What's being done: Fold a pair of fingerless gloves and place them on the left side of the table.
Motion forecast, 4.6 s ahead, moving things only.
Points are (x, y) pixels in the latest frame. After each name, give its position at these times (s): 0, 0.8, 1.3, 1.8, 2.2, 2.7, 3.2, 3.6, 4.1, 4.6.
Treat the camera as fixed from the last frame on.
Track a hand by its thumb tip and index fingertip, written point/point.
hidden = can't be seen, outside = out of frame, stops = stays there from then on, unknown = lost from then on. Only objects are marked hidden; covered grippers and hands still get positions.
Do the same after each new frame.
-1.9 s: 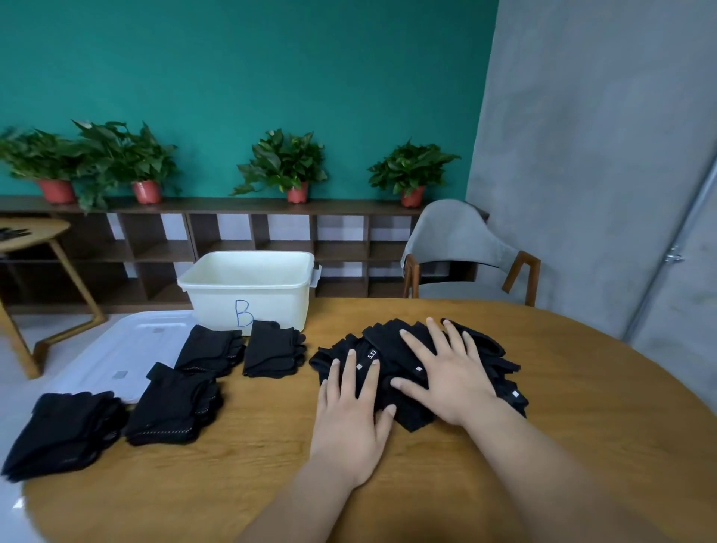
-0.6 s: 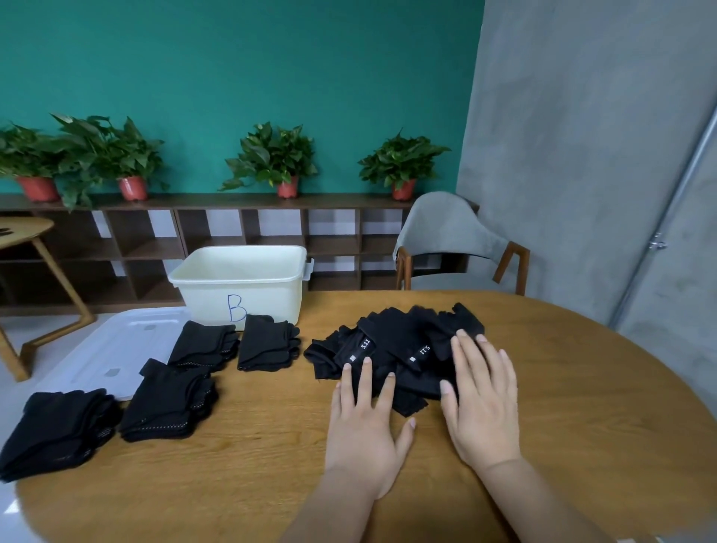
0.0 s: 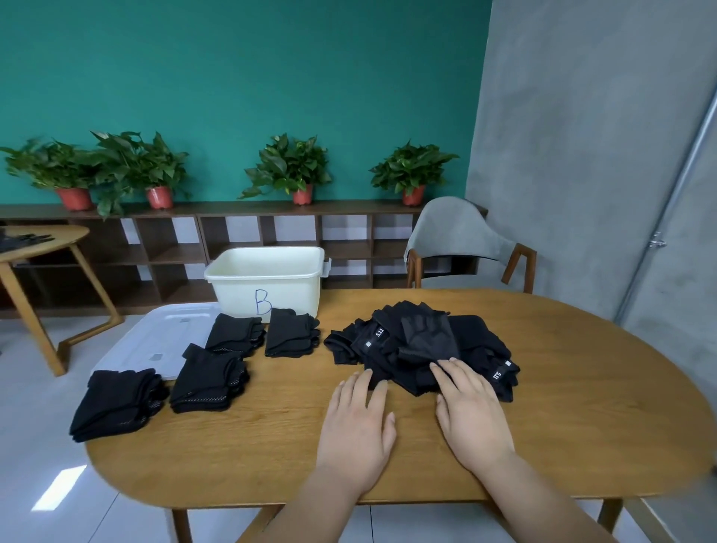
black fingerless glove: (428, 338) (386, 404) (378, 413) (362, 396) stops
black fingerless glove: hidden hidden hidden hidden (430, 354) (430, 379) (422, 393) (420, 398) (435, 383) (425, 399)
pile of black fingerless gloves: (423, 348) (423, 348) (424, 351) (438, 342) (431, 348) stops
left hand: (390, 411)/(383, 385) (384, 443)/(367, 425) (365, 441)/(382, 413) (376, 438)/(370, 392) (376, 442)/(379, 400) (374, 441)/(375, 402) (373, 441)/(373, 405) (376, 442)/(377, 402) (383, 443)/(380, 400) (379, 443)/(371, 404)
right hand: (442, 396)/(436, 366) (415, 435)/(395, 418) (408, 386)/(412, 353) (418, 362)/(432, 340) (431, 368)/(436, 339) (437, 399)/(448, 373) (429, 418)/(436, 407) (444, 391)/(443, 370) (455, 374)/(460, 351) (436, 417)/(426, 409)

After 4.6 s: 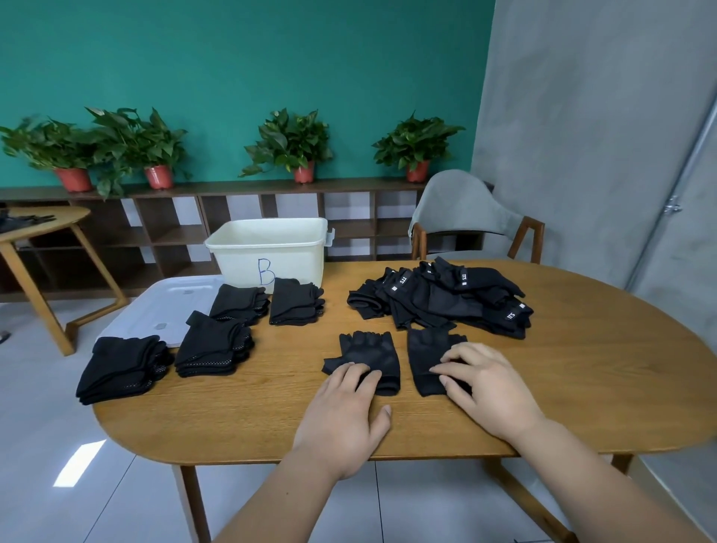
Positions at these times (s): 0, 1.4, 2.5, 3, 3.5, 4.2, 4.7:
black fingerless glove: (367, 358) (368, 364) (377, 363) (397, 365) (385, 375) stops
black fingerless glove: (434, 359) (444, 359) (448, 364) (468, 355) (401, 357) stops
left hand: (387, 400)/(379, 365) (400, 408)/(386, 360) (387, 402)/(377, 370) (392, 410)/(385, 377) (393, 415)/(389, 380) (391, 413)/(386, 379) (390, 410)/(384, 380)
right hand: (445, 377)/(434, 370) (423, 377)/(421, 348) (459, 373)/(484, 378) (479, 350)/(488, 338) (402, 374)/(396, 340) (432, 410)/(414, 372) (405, 401)/(405, 386)

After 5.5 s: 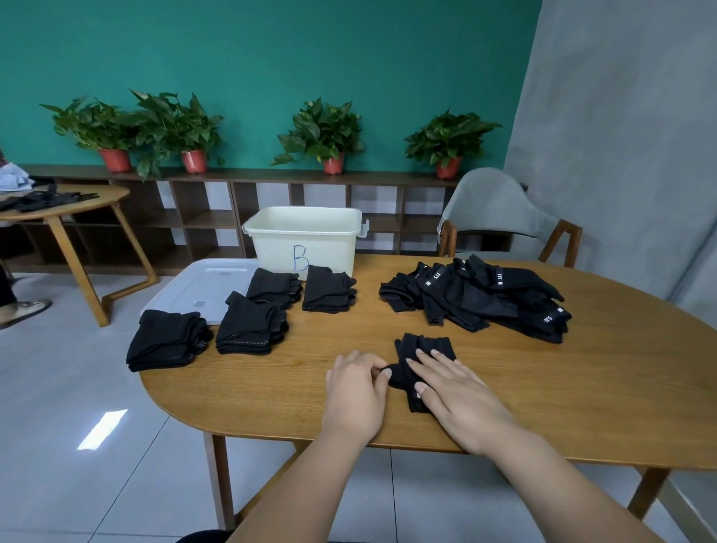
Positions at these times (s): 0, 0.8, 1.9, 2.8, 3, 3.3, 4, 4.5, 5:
black fingerless glove: (425, 367) (418, 372) (419, 360) (421, 375) (420, 378) (426, 377) (416, 376) (413, 378) (406, 375)
left hand: (386, 366)/(390, 365) (391, 374)/(401, 361) (399, 391)/(410, 356) (400, 368)/(397, 359) (401, 366)/(393, 353) (407, 368)/(397, 357) (406, 370)/(395, 365) (397, 363)/(393, 367) (472, 394)/(447, 352)
right hand: (419, 381)/(409, 355) (400, 364)/(396, 339) (447, 385)/(434, 367) (445, 383)/(449, 368) (442, 384)/(448, 365) (445, 383)/(453, 358) (433, 378)/(436, 336) (428, 379)/(428, 345) (488, 356)/(479, 331)

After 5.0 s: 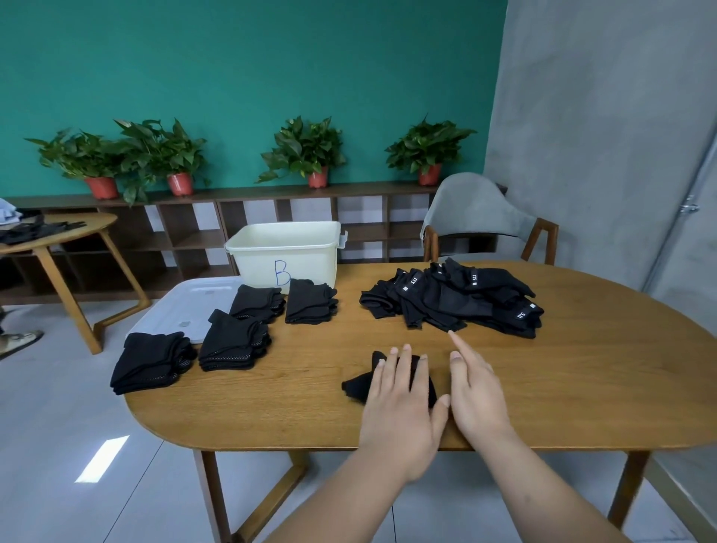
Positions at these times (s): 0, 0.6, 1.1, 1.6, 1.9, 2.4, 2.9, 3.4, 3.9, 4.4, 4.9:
black fingerless glove: (387, 380) (373, 383) (272, 398) (214, 397) (203, 396) (188, 396) stops
black fingerless glove: (387, 380) (373, 383) (272, 398) (214, 397) (203, 396) (188, 396) stops
black fingerless glove: hidden hidden hidden hidden hidden hidden (457, 302) (457, 302) (449, 299) (426, 354) (407, 360)
left hand: (443, 392)/(421, 353) (417, 396)/(403, 358) (317, 411)/(308, 375) (250, 407)/(249, 373) (241, 405)/(237, 370) (251, 400)/(246, 357) (392, 381)/(381, 348) (412, 380)/(399, 350) (412, 379)/(400, 350) (409, 380)/(400, 343) (410, 384)/(402, 383)
right hand: (458, 355)/(451, 331) (434, 376)/(437, 351) (426, 377)/(428, 358) (424, 378)/(427, 358) (424, 378)/(427, 358) (422, 377)/(425, 357) (422, 376)/(425, 355) (446, 344)/(453, 324) (455, 333)/(460, 314) (427, 385)/(429, 388) (446, 361)/(446, 356)

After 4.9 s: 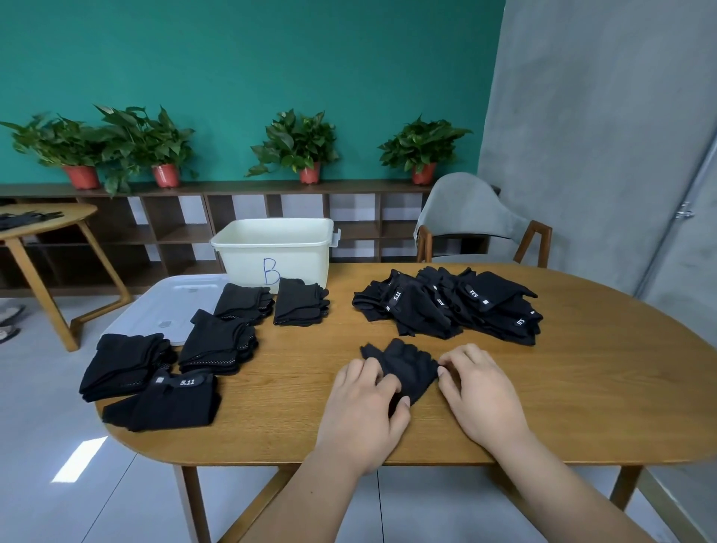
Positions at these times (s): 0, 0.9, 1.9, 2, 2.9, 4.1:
black fingerless glove: (403, 368) (360, 351) (364, 355) (364, 355) (368, 348) (360, 355)
black fingerless glove: hidden (420, 345) (442, 360) (446, 361) (552, 376) (552, 376)
black fingerless glove: (495, 292) (495, 292) (495, 292) (495, 292) (498, 290) (434, 369)
left hand: (406, 394)/(397, 392) (389, 385)/(373, 368) (408, 397)/(406, 365) (407, 397)/(405, 366) (410, 394)/(408, 367) (399, 391)/(397, 366)
right hand: (443, 369)/(443, 363) (440, 362)/(427, 349) (414, 380)/(431, 376) (420, 379)/(439, 380) (474, 330)/(484, 311) (457, 388)/(449, 372)

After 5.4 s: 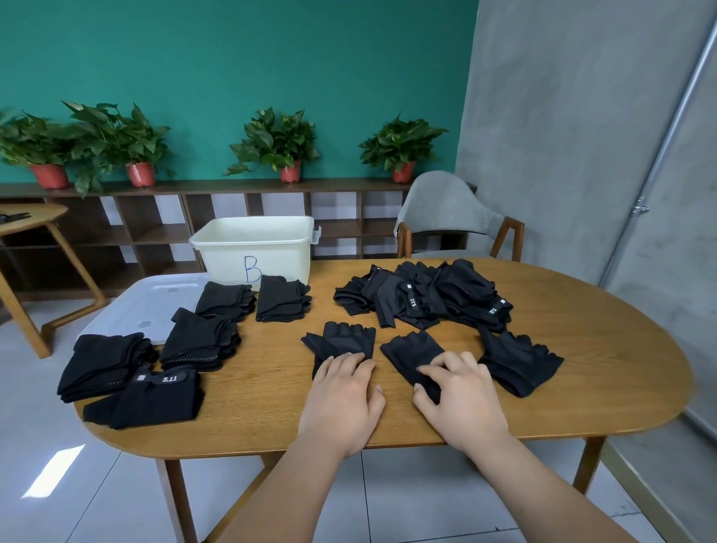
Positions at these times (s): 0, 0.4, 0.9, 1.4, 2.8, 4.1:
black fingerless glove: (519, 362) (519, 362) (519, 362) (538, 355) (586, 357) (586, 357)
black fingerless glove: (414, 358) (418, 359) (426, 356) (460, 356) (497, 358) (497, 358)
black fingerless glove: (465, 289) (465, 289) (465, 289) (465, 289) (413, 314) (395, 353)
left hand: (379, 379)/(374, 353) (379, 379)/(374, 355) (380, 379)/(375, 356) (380, 380)/(375, 358) (381, 377)/(375, 354) (363, 373)/(353, 352)
right hand: (420, 382)/(422, 370) (417, 381)/(415, 362) (415, 371)/(422, 351) (460, 374)/(457, 352) (465, 286)/(452, 294) (384, 357)/(382, 331)

